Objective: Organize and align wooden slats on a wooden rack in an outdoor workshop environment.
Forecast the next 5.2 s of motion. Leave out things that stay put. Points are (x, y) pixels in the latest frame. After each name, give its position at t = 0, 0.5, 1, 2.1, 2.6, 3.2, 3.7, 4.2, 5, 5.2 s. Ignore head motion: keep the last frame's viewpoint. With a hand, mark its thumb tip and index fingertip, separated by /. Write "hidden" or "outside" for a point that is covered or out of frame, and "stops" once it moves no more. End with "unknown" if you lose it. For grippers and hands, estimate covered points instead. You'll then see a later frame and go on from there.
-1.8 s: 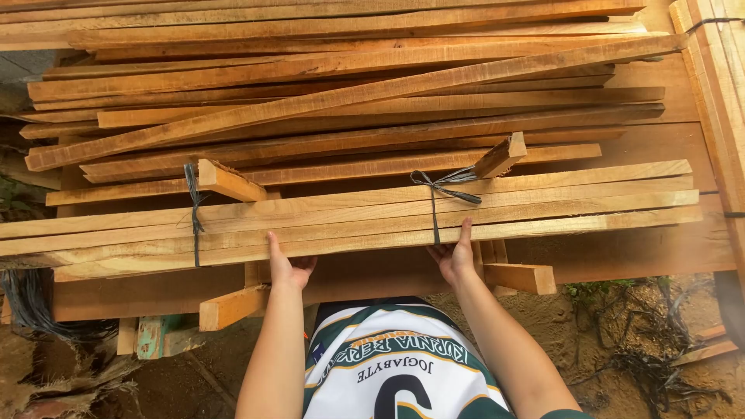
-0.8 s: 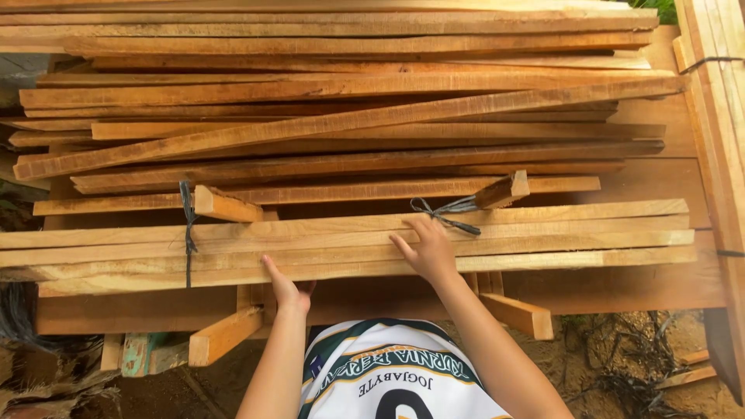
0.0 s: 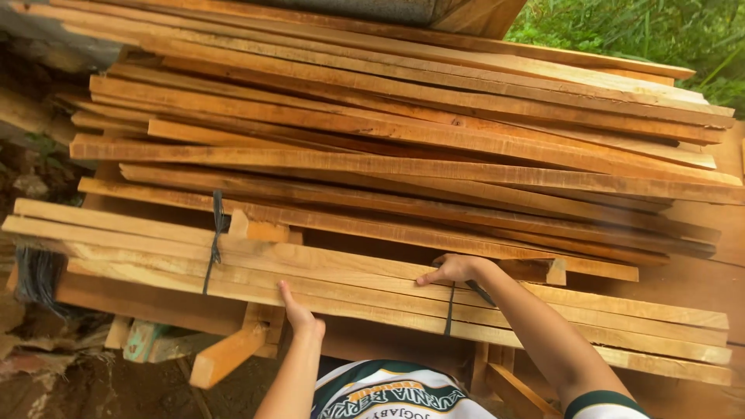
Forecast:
tied bundle of wooden slats: (347, 286) (359, 304) (480, 321) (730, 351) (684, 300) (673, 289) (698, 296) (716, 295) (718, 290) (724, 301)
left hand: (278, 277)/(288, 284) (251, 351)/(278, 321) outside/(418, 367) outside outside/(731, 260) outside/(698, 260) outside outside/(713, 384) outside/(695, 406) outside
right hand: (417, 283)/(436, 268) (477, 348)/(500, 299) outside outside outside outside/(729, 411) outside outside outside outside

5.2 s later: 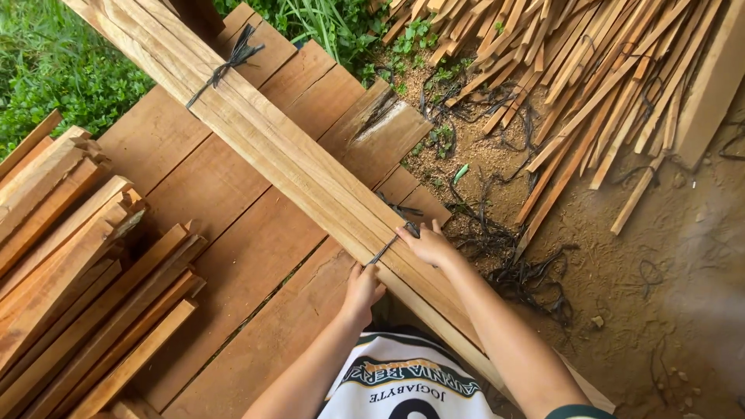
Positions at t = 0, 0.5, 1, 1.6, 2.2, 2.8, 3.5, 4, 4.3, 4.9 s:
tied bundle of wooden slats: (305, 172) (306, 175) (304, 172) (309, 161) (327, 140) (128, 94) stops
left hand: (379, 266)/(366, 259) (348, 258)/(379, 256) (350, 241)/(379, 248) (343, 213)/(354, 222) (334, 226)/(317, 218) (180, 314)/(152, 302) outside outside outside outside
right hand: (396, 229)/(420, 228) (416, 222)/(421, 235) (407, 219)/(416, 226) (384, 205)/(394, 211) (391, 190)/(399, 167) (239, 301)/(233, 273) outside outside outside outside

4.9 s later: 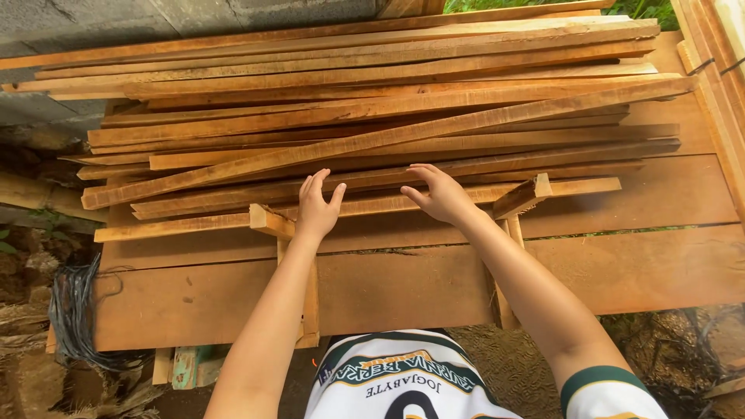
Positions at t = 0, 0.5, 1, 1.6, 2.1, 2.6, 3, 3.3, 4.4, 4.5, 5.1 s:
long brown wooden slat: (378, 137) (384, 143) (379, 151) (380, 155) (380, 160) (372, 154) stops
light orange wooden slat: (419, 147) (419, 147) (419, 147) (419, 147) (419, 147) (395, 147) (391, 142) (383, 127) (378, 231) (381, 233) (390, 241)
left hand: (344, 185)/(329, 172) (335, 159)/(324, 136) (333, 159)/(331, 141) (340, 168)/(334, 150) (342, 171)/(336, 158) (342, 140)/(335, 132) (337, 138)/(332, 124) (322, 132)/(316, 101) (351, 241)/(340, 235) (351, 244)/(343, 235) (346, 256)/(342, 238)
right hand: (407, 192)/(409, 173) (424, 147)/(426, 116) (430, 155)/(428, 132) (427, 164)/(430, 138) (429, 164)/(433, 143) (437, 138)/(442, 128) (444, 129)/(448, 120) (450, 124)/(449, 96) (409, 232)/(416, 223) (410, 236)/(415, 223) (429, 249)/(431, 229)

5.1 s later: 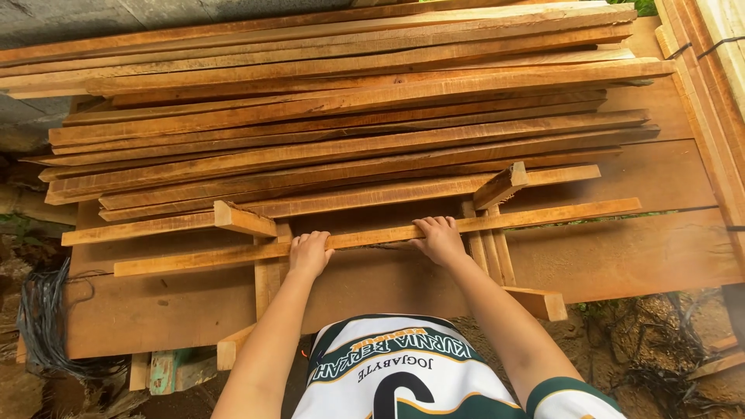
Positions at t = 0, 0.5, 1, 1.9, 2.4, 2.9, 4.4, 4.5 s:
light orange wooden slat: (375, 236) (381, 292) (381, 300) (376, 301) (376, 300) (377, 307) stops
wooden slat with dark edge: (335, 200) (335, 200) (335, 200) (335, 200) (335, 200) (335, 200) (368, 263) (362, 261)
left hand: (331, 252)/(326, 234) (339, 308)/(328, 289) (342, 304)/(333, 299) (342, 311)/(338, 298) (345, 311)/(340, 299) (343, 287)/(338, 290) (354, 276)/(353, 256) (354, 274)/(353, 255)
right hand: (413, 242)/(415, 222) (413, 293)/(418, 280) (410, 304)/(435, 291) (407, 303)/(418, 292) (402, 302)/(424, 296) (405, 273)/(414, 265) (422, 265)/(424, 247) (413, 264)/(416, 245)

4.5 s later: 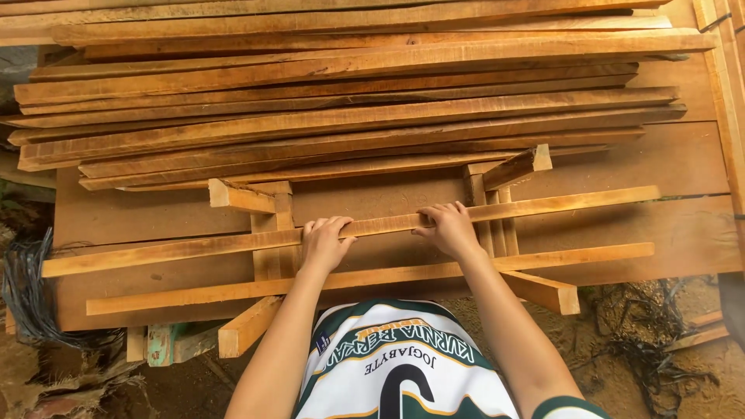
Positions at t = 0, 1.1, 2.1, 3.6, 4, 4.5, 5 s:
long brown wooden slat: (347, 119) (347, 119) (347, 119) (347, 119) (370, 113) (374, 106) (370, 242)
wooden slat with dark edge: (361, 228) (375, 263) (377, 263) (378, 224) (373, 217) stops
left hand: (353, 241)/(352, 221) (360, 277)/(352, 257) (363, 279)/(343, 259) (363, 232)/(350, 216) (336, 137)/(321, 115) (325, 140)/(310, 115) (337, 262)/(328, 241)
right hand: (414, 233)/(418, 213) (395, 268)/(414, 256) (403, 266)/(413, 250) (394, 230)/(403, 217) (413, 130)/(426, 104) (429, 126)/(439, 97) (432, 244)/(431, 223)

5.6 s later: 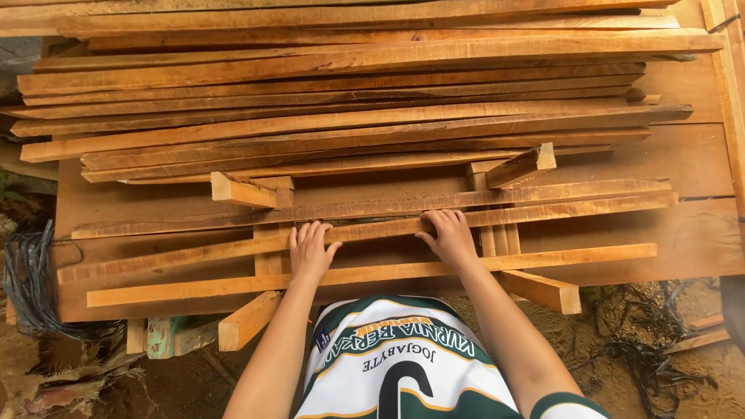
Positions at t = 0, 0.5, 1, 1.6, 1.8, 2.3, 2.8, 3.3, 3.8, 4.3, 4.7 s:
long brown wooden slat: (372, 230) (372, 246) (372, 250) (375, 248) (375, 249) (373, 249) (374, 245) (371, 242) (378, 256) (381, 255) (383, 263)
light orange wooden slat: (375, 272) (375, 272) (375, 272) (375, 272) (375, 272) (375, 272) (375, 272) (371, 245) (376, 218) stops
left hand: (337, 244)/(329, 228) (346, 264)/(332, 240) (343, 272)/(330, 243) (344, 269)/(327, 239) (345, 268)/(332, 242) (344, 269)/(328, 248) (342, 271)/(333, 237) (343, 257)/(334, 233) (349, 269)/(342, 251) (354, 269)/(341, 261) (353, 272)/(347, 259)
right hand: (420, 236)/(423, 216) (417, 243)/(423, 233) (413, 255)/(426, 241) (403, 251)/(412, 232) (402, 252)/(416, 238) (391, 257)/(414, 246) (407, 268)/(405, 232) (401, 250)/(410, 232) (404, 265)/(416, 244) (402, 262)/(410, 242) (401, 269)/(411, 252)

